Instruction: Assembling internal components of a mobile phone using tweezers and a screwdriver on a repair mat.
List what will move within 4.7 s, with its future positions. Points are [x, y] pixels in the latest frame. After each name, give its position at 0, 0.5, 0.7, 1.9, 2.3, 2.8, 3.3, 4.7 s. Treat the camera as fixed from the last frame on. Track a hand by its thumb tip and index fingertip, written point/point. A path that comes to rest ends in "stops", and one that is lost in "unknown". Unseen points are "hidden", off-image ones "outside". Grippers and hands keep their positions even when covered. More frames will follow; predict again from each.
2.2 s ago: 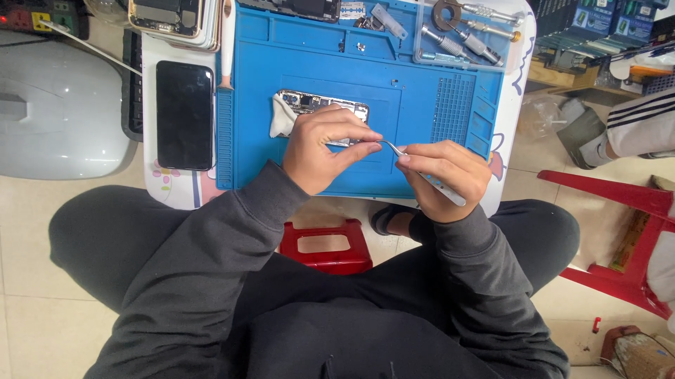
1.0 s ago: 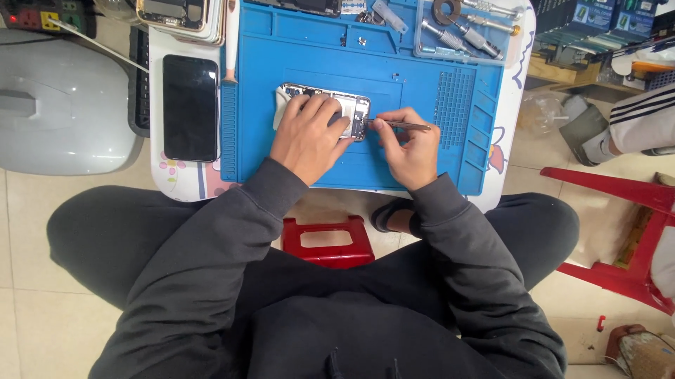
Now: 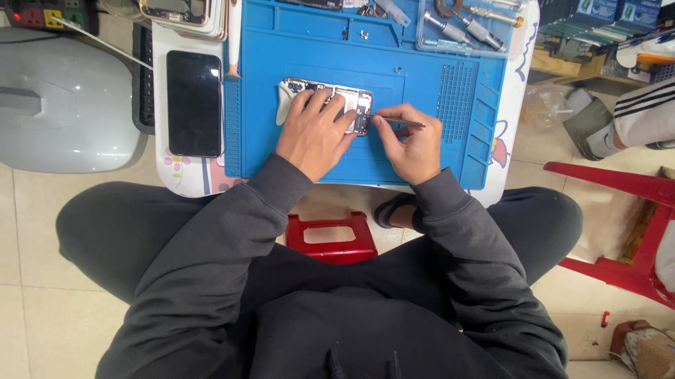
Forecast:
metal tweezers: [398, 121] [398, 118] [397, 117] [413, 127] [412, 143] [391, 151] stops
silver precision screwdriver: [481, 33] [481, 33] [481, 33] [481, 33] [481, 33] [481, 33] [481, 34] [397, 105]
right hand: [377, 117]/[378, 114] [381, 115]/[381, 113] [381, 114]/[381, 112] [421, 122]/[416, 123] [421, 144]/[413, 137] [496, 40]/[495, 28] [486, 37]/[490, 32] [378, 105]/[382, 103]

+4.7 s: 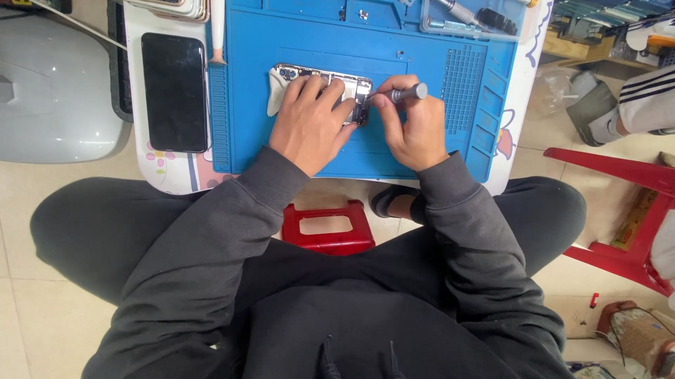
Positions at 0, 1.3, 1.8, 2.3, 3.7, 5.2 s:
silver precision screwdriver: [401, 95] [386, 98] [386, 90] [378, 95] [369, 87] hidden
right hand: [380, 94]/[384, 92] [368, 98]/[371, 94] [362, 93]/[367, 81] [353, 94]/[373, 75] [363, 80]/[362, 72] [385, 87]/[368, 77]

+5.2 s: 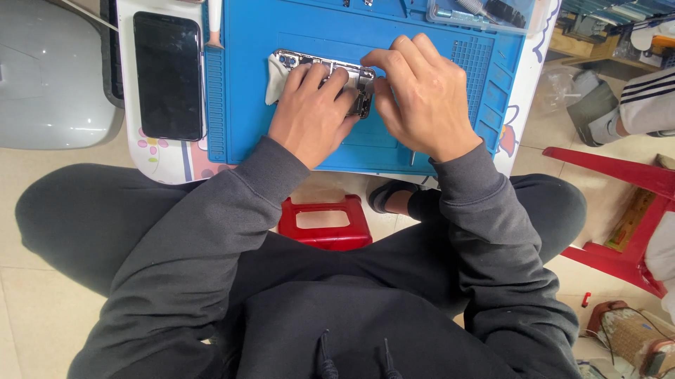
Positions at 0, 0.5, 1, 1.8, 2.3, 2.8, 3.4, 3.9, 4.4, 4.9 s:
metal tweezers: [413, 157] [413, 157] [413, 157] [413, 157] [413, 157] [413, 157] [424, 124] [433, 99] [405, 97] [405, 98]
silver precision screwdriver: hidden hidden [385, 83] [462, 36] outside [505, 9] stops
right hand: [391, 76]/[373, 64] [390, 77]/[375, 68] [379, 75]/[377, 67] [449, 34]/[464, 33] [509, 7]/outside [412, 126]/[412, 116] [414, 140]/[415, 106] [416, 95]/[410, 97] [386, 93]/[385, 92] [385, 94]/[383, 92]

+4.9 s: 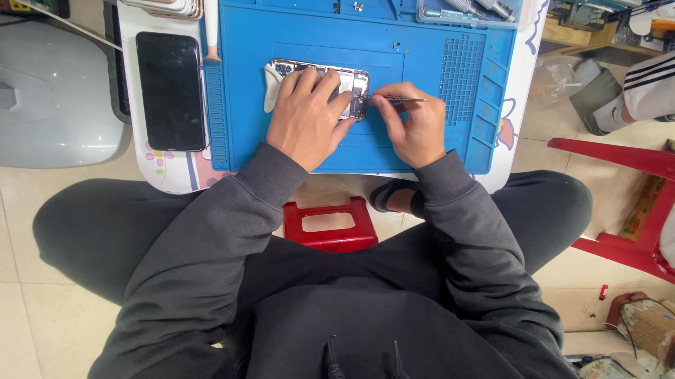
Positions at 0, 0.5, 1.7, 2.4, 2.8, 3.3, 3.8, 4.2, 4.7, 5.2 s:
metal tweezers: [397, 99] [402, 94] [403, 87] [345, 113] [347, 116] [346, 120] stops
left hand: [354, 117]/[349, 92] [353, 117]/[347, 94] [311, 86]/[320, 77] [302, 109]/[295, 101] [304, 127]/[303, 119] [301, 117]/[302, 125] stops
right hand: [378, 97]/[376, 95] [382, 92]/[377, 101] [380, 86]/[374, 97] [323, 117]/[322, 132] [326, 117]/[325, 128] [323, 123]/[325, 137] [325, 123]/[325, 134] stops

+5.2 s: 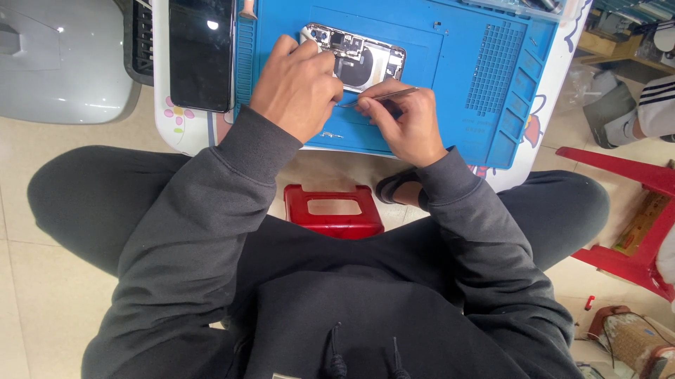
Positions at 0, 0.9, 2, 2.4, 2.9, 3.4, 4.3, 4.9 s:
metal tweezers: [382, 97] [386, 98] [391, 94] [390, 96] [416, 89] [559, 78] [514, 79] [513, 91]
silver precision screwdriver: [547, 3] [547, 3] [547, 3] [547, 3] [547, 3] [547, 3] [547, 3] outside
left hand: [335, 91]/[332, 99] [332, 88]/[323, 101] [332, 94]/[324, 105] [331, 94]/[322, 104] [336, 87]/[329, 79] [397, 90]/[388, 58] [388, 91]/[387, 61] [390, 85]/[386, 60]
right hand: [363, 98]/[359, 104] [365, 101]/[361, 105] [364, 98]/[361, 104] [363, 99]/[361, 104] [381, 91]/[377, 97] [462, 95]/[464, 87] [458, 129]/[474, 100] outside

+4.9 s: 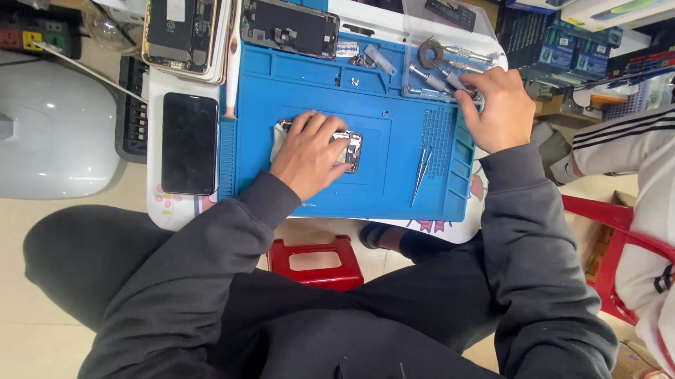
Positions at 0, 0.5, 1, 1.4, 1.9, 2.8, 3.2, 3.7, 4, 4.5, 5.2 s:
silver precision screwdriver: [457, 83] [488, 90] [397, 145] [387, 126] [382, 129] [369, 132] [365, 135] [369, 134] [375, 133] [415, 135] [479, 81]
left hand: [350, 163]/[344, 144] [349, 166]/[347, 144] [347, 165]/[344, 145] [349, 166]/[345, 146] [349, 166]/[346, 145] [348, 166]/[345, 145] [348, 165]/[344, 145] [348, 166]/[345, 145] [348, 166]/[346, 145] [359, 161]/[355, 142] [360, 147]/[357, 145]
right hand: [460, 92]/[463, 80] [475, 85]/[485, 81] [385, 151]/[394, 144] [375, 131]/[376, 124] [368, 134]/[372, 128] [369, 128]/[364, 120] [379, 123]/[369, 117] [364, 122]/[371, 117] [366, 128]/[369, 118] [408, 124]/[422, 112] [469, 77]/[480, 76]

